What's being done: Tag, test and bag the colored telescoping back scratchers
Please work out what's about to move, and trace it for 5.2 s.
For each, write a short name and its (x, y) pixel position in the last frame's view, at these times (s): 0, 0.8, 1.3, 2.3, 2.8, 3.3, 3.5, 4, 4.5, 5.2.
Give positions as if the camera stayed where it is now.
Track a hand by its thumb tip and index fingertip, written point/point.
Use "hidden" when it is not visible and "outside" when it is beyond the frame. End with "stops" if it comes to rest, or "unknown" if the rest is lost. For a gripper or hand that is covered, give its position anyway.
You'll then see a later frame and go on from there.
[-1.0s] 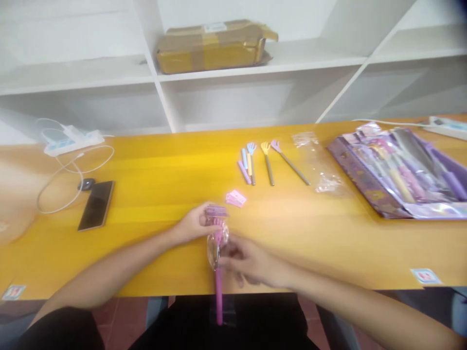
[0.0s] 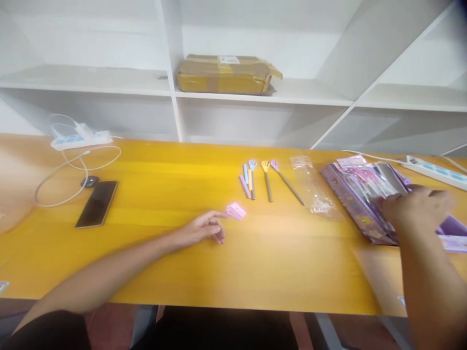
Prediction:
yellow telescoping back scratcher: (267, 181) (267, 181) (261, 171) (253, 176) (261, 205) (268, 203) (262, 206) (264, 210) (262, 211) (253, 208)
yellow handle grip: (250, 181) (250, 181) (250, 181) (242, 179) (207, 232) (220, 227) (220, 228) (220, 233) (213, 229) (210, 221)
left hand: (220, 228)/(227, 219) (219, 228)/(217, 232) (220, 230)/(217, 234) (213, 213)/(222, 214) (218, 227)/(220, 220) (223, 227)/(226, 229) (224, 228)/(224, 232) (226, 232)/(222, 230) (220, 231)/(220, 227) (218, 223)/(221, 218)

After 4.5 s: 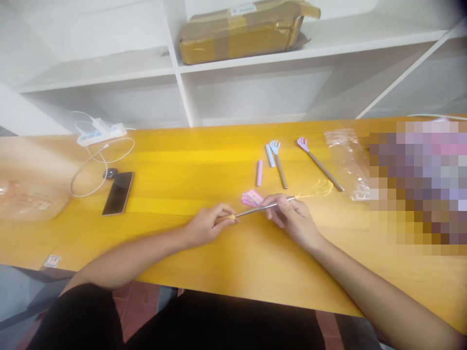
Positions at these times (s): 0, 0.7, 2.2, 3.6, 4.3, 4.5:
yellow telescoping back scratcher: (281, 202) (268, 198) (264, 204) (248, 213) (244, 215) (243, 216)
yellow handle grip: (226, 219) (222, 210) (220, 212) (220, 217) stops
right hand: (278, 197)/(264, 209) (310, 171)/(305, 180) (287, 185)/(285, 191) (261, 201)/(257, 201) (254, 205)/(249, 202) (253, 206)/(246, 202)

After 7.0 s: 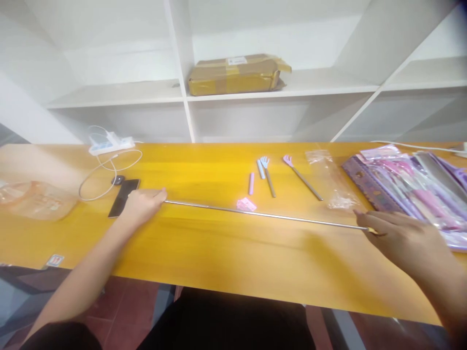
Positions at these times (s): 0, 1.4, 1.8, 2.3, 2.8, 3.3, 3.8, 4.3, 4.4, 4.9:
yellow telescoping back scratcher: (263, 215) (262, 207) (241, 209) (241, 209) (242, 208) (242, 209) (242, 209) (242, 198) (241, 193) (255, 193)
left hand: (162, 194)/(160, 201) (173, 195)/(172, 199) (230, 208)/(229, 210) (230, 207)/(229, 210) (230, 207)/(229, 211) (231, 208)/(229, 211) (231, 207)/(230, 211) (229, 200)/(228, 203) (209, 188)/(210, 190) (161, 176)/(160, 181)
right hand: (364, 218)/(360, 226) (342, 210)/(344, 214) (248, 209)/(247, 208) (249, 210)/(248, 209) (248, 209)/(246, 207) (248, 209)/(247, 208) (246, 208)/(245, 208) (242, 198)/(246, 204) (263, 193)/(265, 197) (345, 201)/(355, 210)

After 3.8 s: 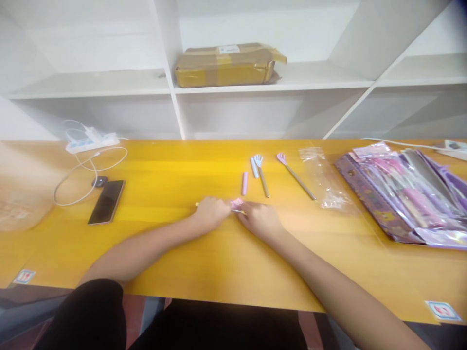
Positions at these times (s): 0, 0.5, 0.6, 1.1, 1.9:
yellow telescoping back scratcher: (235, 211) (234, 200) (233, 195) (248, 195) (249, 197)
left hand: (224, 209)/(222, 213) (221, 202)/(220, 205) (199, 190)/(201, 192) (147, 178)/(146, 183) (150, 182)/(149, 187)
right hand: (238, 210)/(238, 209) (234, 200)/(239, 205) (256, 195)/(258, 198) (339, 202)/(347, 210) (337, 205)/(343, 211)

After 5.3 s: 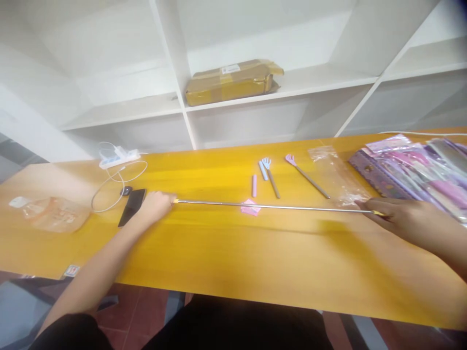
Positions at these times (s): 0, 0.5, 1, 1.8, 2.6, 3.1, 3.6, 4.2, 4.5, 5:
yellow telescoping back scratcher: (270, 207) (271, 207) (267, 202) (247, 198) (239, 211) (256, 195) (260, 192) (259, 193) (248, 176) (255, 186)
yellow handle grip: (174, 201) (176, 201) (177, 198) (221, 198) (235, 199) (245, 199) (247, 198) (246, 199) (241, 186) (245, 197)
clear plastic bag: (336, 176) (336, 176) (336, 176) (336, 176) (336, 176) (336, 176) (336, 176) (344, 171) (343, 142) (241, 192)
left hand: (168, 201)/(169, 204) (171, 202)/(171, 206) (174, 198)/(173, 203) (212, 199)/(212, 203) (228, 209)/(226, 213) (240, 205)/(234, 206) (240, 204)/(236, 207) (241, 205)/(241, 206) (236, 196)/(246, 194) (251, 217)/(256, 214)
right hand: (366, 211)/(358, 209) (366, 214)/(357, 211) (359, 206)/(354, 204) (275, 198)/(274, 199) (247, 211)/(245, 210) (275, 191)/(275, 178) (330, 175)/(351, 172) (360, 167)/(357, 168) (350, 153)/(343, 152) (254, 203)/(255, 206)

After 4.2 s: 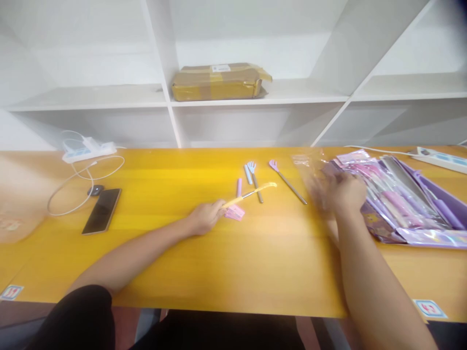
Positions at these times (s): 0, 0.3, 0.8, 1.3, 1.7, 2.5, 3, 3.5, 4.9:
yellow telescoping back scratcher: (244, 197) (234, 180) (240, 190) (252, 200) (279, 183) (245, 198) (243, 196) (236, 208) (246, 203)
yellow handle grip: (231, 203) (226, 189) (230, 202) (237, 211) (274, 206) (250, 210) (250, 208) hidden hidden
clear plastic bag: (321, 180) (326, 153) (227, 198) (234, 198) (218, 194) (206, 188) (215, 198) (201, 192) (211, 196)
left hand: (226, 209)/(225, 210) (221, 200)/(231, 198) (235, 223)/(240, 219) (238, 229)/(240, 236) (228, 207)/(225, 224) (221, 201)/(221, 210) (228, 205)/(228, 204) (222, 199)/(215, 198) (225, 201)/(227, 200)
right hand: (333, 177)/(329, 177) (327, 163)/(321, 161) (239, 209)/(240, 211) (245, 200)/(241, 209) (279, 180)/(272, 197) (237, 214)/(239, 207) (240, 206)/(241, 203) (240, 213)/(236, 212) (246, 205)/(241, 212)

